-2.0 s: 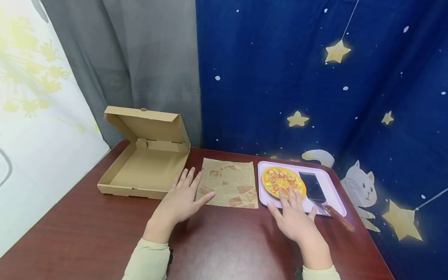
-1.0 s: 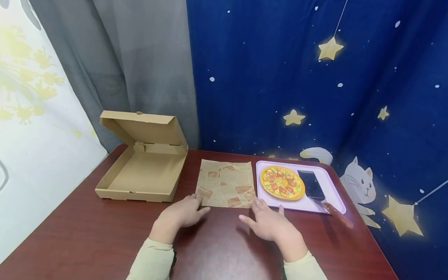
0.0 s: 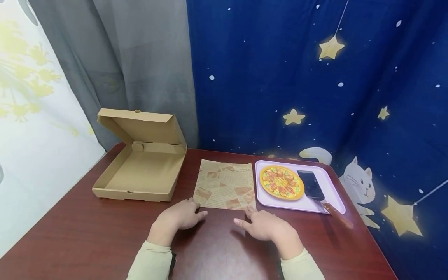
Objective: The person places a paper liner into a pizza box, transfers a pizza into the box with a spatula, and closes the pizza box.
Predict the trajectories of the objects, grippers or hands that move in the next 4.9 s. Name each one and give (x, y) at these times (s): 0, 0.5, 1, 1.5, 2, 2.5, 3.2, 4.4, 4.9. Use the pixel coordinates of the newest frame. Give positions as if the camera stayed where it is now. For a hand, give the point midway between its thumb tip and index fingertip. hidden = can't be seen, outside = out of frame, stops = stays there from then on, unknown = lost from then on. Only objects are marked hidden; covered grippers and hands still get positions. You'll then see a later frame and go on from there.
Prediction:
brown printed paper liner: (225, 185) (225, 185) (226, 184) (225, 185) (226, 185) (224, 185) (220, 187) (204, 176) (192, 171)
left hand: (198, 211) (203, 210) (206, 213) (199, 194) (203, 187) (199, 192) (188, 177) (173, 169) (156, 170)
right hand: (236, 216) (237, 217) (237, 217) (238, 218) (238, 220) (236, 215) (252, 211) (261, 201) (257, 199)

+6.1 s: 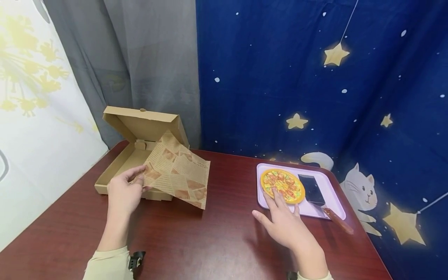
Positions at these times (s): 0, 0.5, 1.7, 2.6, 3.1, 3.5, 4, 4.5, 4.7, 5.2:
brown printed paper liner: (177, 170) (176, 172) (178, 172) (165, 169) (158, 170) (157, 169) (151, 169) stops
left hand: (138, 171) (135, 174) (131, 173) (125, 172) (117, 173) (114, 172) (112, 170) (114, 172) (113, 173) (114, 169)

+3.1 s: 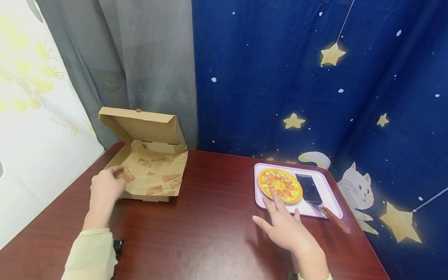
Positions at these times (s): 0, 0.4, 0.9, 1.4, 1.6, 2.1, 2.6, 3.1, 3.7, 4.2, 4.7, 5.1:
brown printed paper liner: (153, 171) (152, 170) (147, 169) (148, 171) (147, 170) (146, 172) (139, 171) stops
left hand: (113, 174) (111, 173) (108, 171) (111, 173) (109, 174) (110, 170) (129, 161) (150, 161) (171, 175) (180, 180) (179, 183) (179, 184)

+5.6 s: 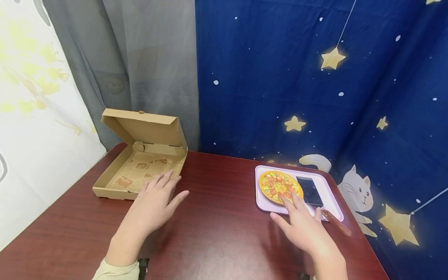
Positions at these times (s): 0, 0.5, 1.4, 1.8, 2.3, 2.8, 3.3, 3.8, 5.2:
right hand: (272, 207) (286, 205) (303, 206) (311, 207) (321, 208) (326, 208) (328, 210) (331, 215) (324, 217)

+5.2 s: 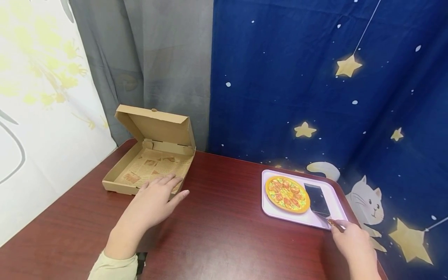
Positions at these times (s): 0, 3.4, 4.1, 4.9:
metal spatula with wooden handle: (325, 213) (327, 240) (316, 242) (313, 241)
left hand: (181, 185) (180, 187) (180, 187) (184, 176)
right hand: (331, 226) (349, 249) (336, 253) (325, 258)

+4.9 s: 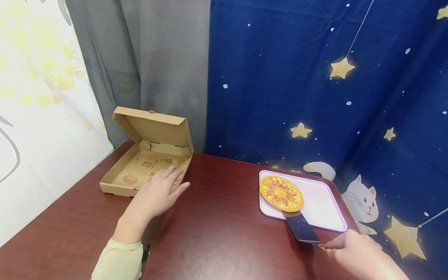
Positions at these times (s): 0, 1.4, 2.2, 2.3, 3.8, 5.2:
metal spatula with wooden handle: (309, 236) (299, 229) (298, 225) (298, 225) (295, 220) (295, 217)
right hand: (322, 255) (302, 252) (302, 247) (302, 247) (299, 240) (297, 238)

